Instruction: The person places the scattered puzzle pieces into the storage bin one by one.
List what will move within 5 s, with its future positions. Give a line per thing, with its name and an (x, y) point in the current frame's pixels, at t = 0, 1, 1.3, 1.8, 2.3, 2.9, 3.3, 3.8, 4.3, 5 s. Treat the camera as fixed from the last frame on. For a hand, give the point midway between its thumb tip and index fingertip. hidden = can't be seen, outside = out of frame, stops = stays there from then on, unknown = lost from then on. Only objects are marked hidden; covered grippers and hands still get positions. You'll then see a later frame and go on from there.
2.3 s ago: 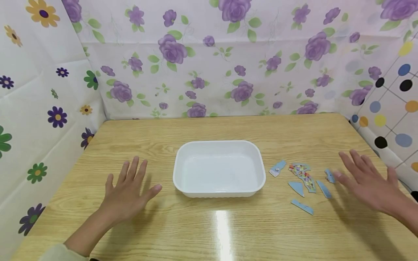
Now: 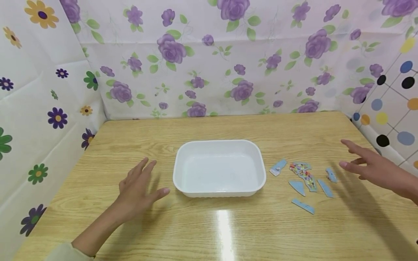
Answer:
left hand: (161, 172) (169, 173) (172, 174) (177, 173) stops
right hand: (334, 150) (337, 152) (333, 156) (330, 157) (328, 161) (325, 170) (323, 171) stops

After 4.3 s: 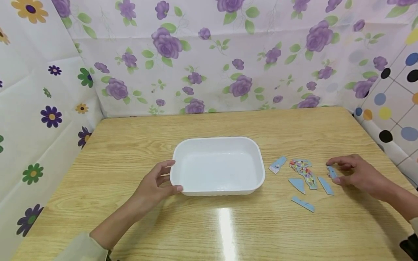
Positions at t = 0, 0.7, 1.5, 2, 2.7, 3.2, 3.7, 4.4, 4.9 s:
small irregular blue puzzle piece: (332, 172) (332, 172) (333, 173) (333, 174) (334, 171) (332, 165) (331, 154) (323, 144) (316, 139)
right hand: (324, 171) (325, 171) (325, 171) (327, 172) (327, 170) (325, 163) (324, 152) (316, 143) (309, 139)

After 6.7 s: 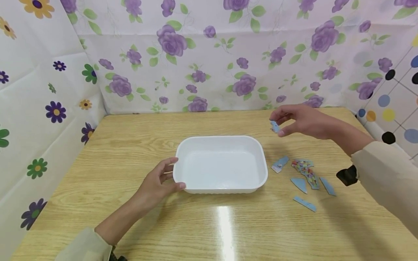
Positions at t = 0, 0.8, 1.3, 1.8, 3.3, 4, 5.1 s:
small irregular blue puzzle piece: (275, 126) (252, 130) (244, 134) (235, 137) (203, 145) (197, 157) (200, 164)
right hand: (270, 127) (248, 130) (239, 135) (231, 138) (200, 147) (194, 158) (198, 150)

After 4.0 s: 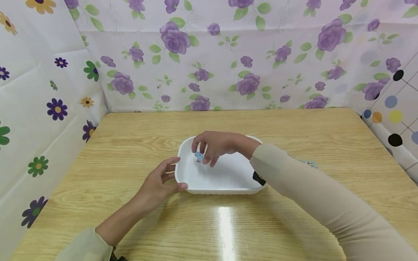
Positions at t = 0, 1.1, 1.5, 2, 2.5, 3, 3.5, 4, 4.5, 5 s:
right hand: (197, 158) (201, 150) (208, 149) (217, 148) (229, 143) (238, 139) (253, 136) (273, 129) (302, 129) (319, 137)

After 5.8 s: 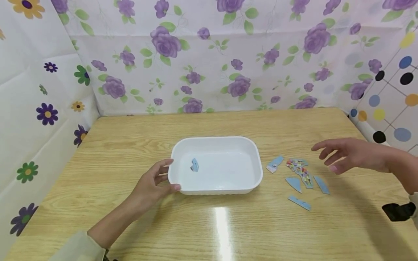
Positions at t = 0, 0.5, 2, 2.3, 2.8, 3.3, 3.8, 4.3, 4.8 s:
tapered blue puzzle strip: (321, 185) (321, 185) (321, 185) (321, 185) (321, 185) (322, 184) (320, 172) (323, 164) (320, 160)
right hand: (314, 156) (319, 162) (314, 180) (313, 182) (314, 182) (314, 181) (313, 170) (315, 162) (312, 159)

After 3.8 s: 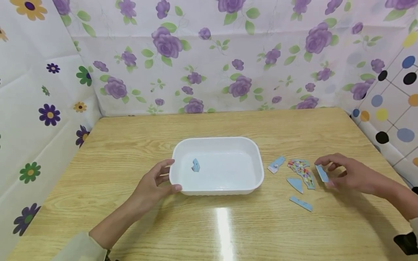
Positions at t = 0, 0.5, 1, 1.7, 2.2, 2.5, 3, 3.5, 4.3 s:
tapered blue puzzle strip: (322, 173) (324, 164) (322, 161) (314, 154) (303, 155) (301, 152) (291, 147) (276, 143) (252, 142)
right hand: (315, 171) (317, 163) (314, 159) (308, 154) (295, 155) (293, 152) (285, 146) (271, 143) (247, 142)

